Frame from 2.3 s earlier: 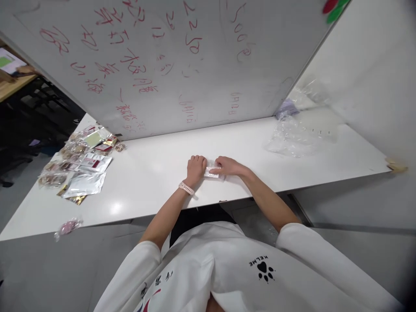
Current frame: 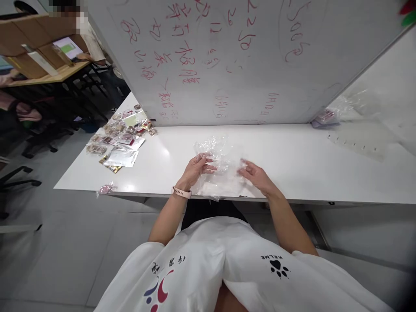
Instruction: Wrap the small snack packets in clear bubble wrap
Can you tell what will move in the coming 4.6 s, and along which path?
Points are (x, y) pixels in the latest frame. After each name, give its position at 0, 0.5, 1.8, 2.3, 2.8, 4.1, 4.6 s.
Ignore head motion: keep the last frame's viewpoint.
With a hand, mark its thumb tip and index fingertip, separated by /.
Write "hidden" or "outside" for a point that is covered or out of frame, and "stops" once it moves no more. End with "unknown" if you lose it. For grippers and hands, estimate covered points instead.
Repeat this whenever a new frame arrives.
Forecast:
crumpled clear bubble wrap sheet: (221, 165) (223, 175) (234, 164) stops
bunch of silver foil pouches: (122, 157) (122, 157) (126, 154) (143, 159) (162, 144) (124, 137) (225, 164)
left hand: (208, 155)/(210, 157) (188, 168)/(185, 167) (134, 154)/(110, 155) (149, 164)/(130, 152) (156, 152)/(155, 149) (131, 140)/(126, 138) (216, 173)/(221, 159)
right hand: (243, 167)/(244, 161) (257, 183)/(260, 175) (225, 172)/(223, 163) (225, 172)/(224, 163) (225, 172)/(224, 164) (224, 172)/(224, 163) (243, 176)/(242, 165)

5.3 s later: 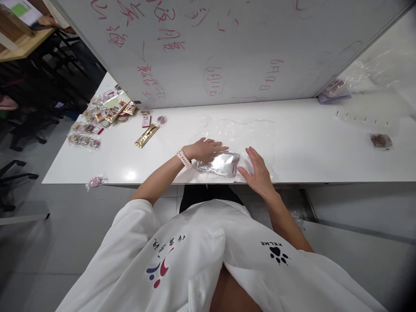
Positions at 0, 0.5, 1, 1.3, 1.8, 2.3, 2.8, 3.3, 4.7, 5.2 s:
crumpled clear bubble wrap sheet: (234, 147) (230, 152) (231, 149) (230, 147) (228, 152) (229, 146) (227, 148) (226, 148) (230, 148) (212, 147)
bunch of silver foil pouches: (220, 164) (218, 162) (218, 162) (217, 160) (218, 167) (218, 146) (219, 154) (218, 151) (223, 148) (215, 148)
left hand: (209, 162)/(228, 149) (199, 184)/(202, 181) (201, 157)/(199, 161) (203, 155)/(207, 150) (205, 161)/(208, 163) (194, 130)/(198, 127) (222, 163)/(220, 146) (202, 155)/(214, 144) (227, 160)/(225, 143) (195, 159)/(185, 150)
right hand: (239, 168)/(244, 150) (243, 184)/(240, 183) (247, 163)/(248, 167) (233, 164)/(230, 156) (236, 170)/(225, 165) (225, 137)/(229, 139) (220, 161)/(214, 148) (229, 157)/(222, 146) (249, 155)/(251, 144) (227, 155)/(221, 144)

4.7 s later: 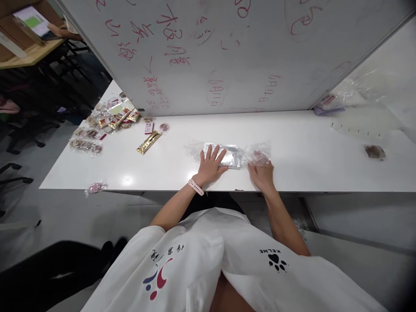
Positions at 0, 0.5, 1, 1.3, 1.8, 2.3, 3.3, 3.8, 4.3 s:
crumpled clear bubble wrap sheet: (231, 156) (214, 154) (222, 156) (221, 155) (230, 158) (249, 157) (318, 111) (349, 91) (349, 91)
bunch of silver foil pouches: (224, 156) (217, 155) (222, 156) (221, 155) (230, 158) (248, 157) (318, 111) (349, 91) (349, 91)
square brown snack packet: (374, 153) (374, 153) (374, 153) (374, 153) (374, 153) (374, 153) (374, 153) (372, 147) (272, 146)
left hand: (228, 167)/(226, 150) (197, 166)/(187, 157) (224, 161)/(223, 149) (222, 167)/(225, 153) (222, 157)/(225, 153) (236, 146)/(238, 143) (215, 158)/(214, 147) stops
right hand: (250, 163)/(251, 152) (228, 163)/(222, 152) (227, 163)/(221, 155) (227, 162)/(221, 155) (228, 162)/(227, 152) (250, 153)/(248, 148) unknown

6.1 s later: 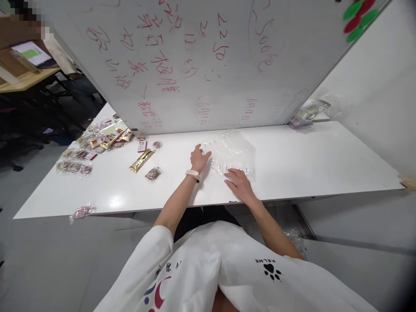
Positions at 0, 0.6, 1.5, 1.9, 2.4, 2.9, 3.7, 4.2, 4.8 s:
square brown snack packet: (153, 174) (153, 174) (153, 174) (153, 174) (149, 174) (172, 175) (208, 176) (209, 176) (202, 182)
round pink snack in clear packet: (157, 145) (157, 145) (157, 145) (157, 145) (157, 145) (157, 145) (203, 172) hidden hidden
clear air-column wrap sheet with black marks: (228, 152) (245, 148) (245, 167) (259, 185) (206, 178) (215, 177) (215, 177) (216, 178) (197, 172)
clear air-column wrap sheet with black marks: (237, 165) (259, 166) stops
left hand: (210, 154)/(202, 145) (206, 162)/(208, 159) (200, 167)/(196, 162) (218, 182)/(220, 184) (167, 175)/(162, 167) (158, 148)/(155, 141) (199, 181)/(205, 167) (212, 182)/(213, 169) (209, 186)/(209, 173)
right hand: (227, 180)/(223, 174) (239, 165)/(240, 161) (254, 166)/(235, 163) unknown

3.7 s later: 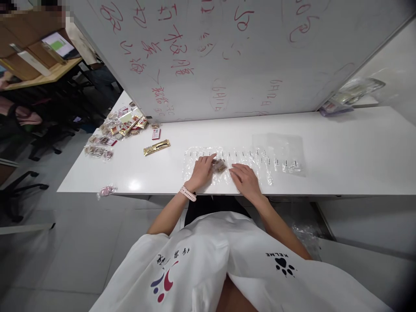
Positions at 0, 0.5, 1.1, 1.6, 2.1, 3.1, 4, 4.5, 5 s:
clear air-column wrap sheet with black marks: (228, 168) (228, 168) (208, 161) (209, 162) (206, 164) (216, 162) (220, 167) (220, 180) (220, 165)
left hand: (210, 169)/(217, 156) (224, 171)/(226, 159) (221, 175)/(221, 163) (216, 180)/(204, 152) (197, 169)/(192, 161) (216, 168)/(215, 163) (220, 181)/(223, 165) (209, 203)/(222, 178) (219, 167)/(212, 175)
right hand: (234, 173)/(229, 169) (263, 175)/(270, 174) (219, 162)/(214, 168) (210, 168)/(208, 169) (207, 168)/(208, 167) (213, 173)/(210, 162) (222, 184)/(216, 162) (225, 200)/(218, 175) (222, 168)/(227, 172)

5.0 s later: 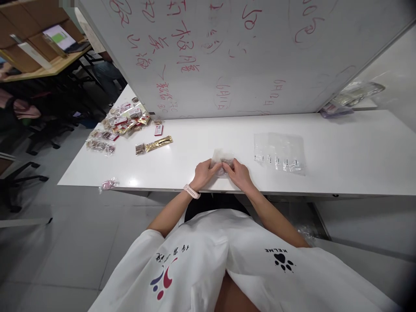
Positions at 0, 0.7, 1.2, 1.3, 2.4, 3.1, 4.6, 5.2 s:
square brown snack packet: hidden (221, 169) (248, 182) (256, 182) (280, 150) (281, 151) (323, 131) hidden
clear air-column wrap sheet with black marks: (222, 163) (221, 167) (248, 184) (256, 185) (285, 153) (285, 154) (329, 131) hidden
clear air-column wrap sheet with black marks: (279, 153) (279, 153) (279, 153) (279, 153) (279, 153) (279, 153) (213, 172) (211, 174)
left hand: (221, 164)/(214, 171) (223, 166)/(215, 156) (246, 177)/(260, 171) (254, 174)/(267, 168) (286, 155)/(280, 155) (288, 155)/(281, 156) (231, 172)/(236, 156) (227, 172)/(233, 156)
right hand: (224, 165)/(228, 169) (222, 166)/(228, 169) (249, 186)/(250, 188) (255, 185)/(256, 188) (349, 131)/(341, 138) (345, 135)/(342, 142) (328, 130)/(336, 130) unknown

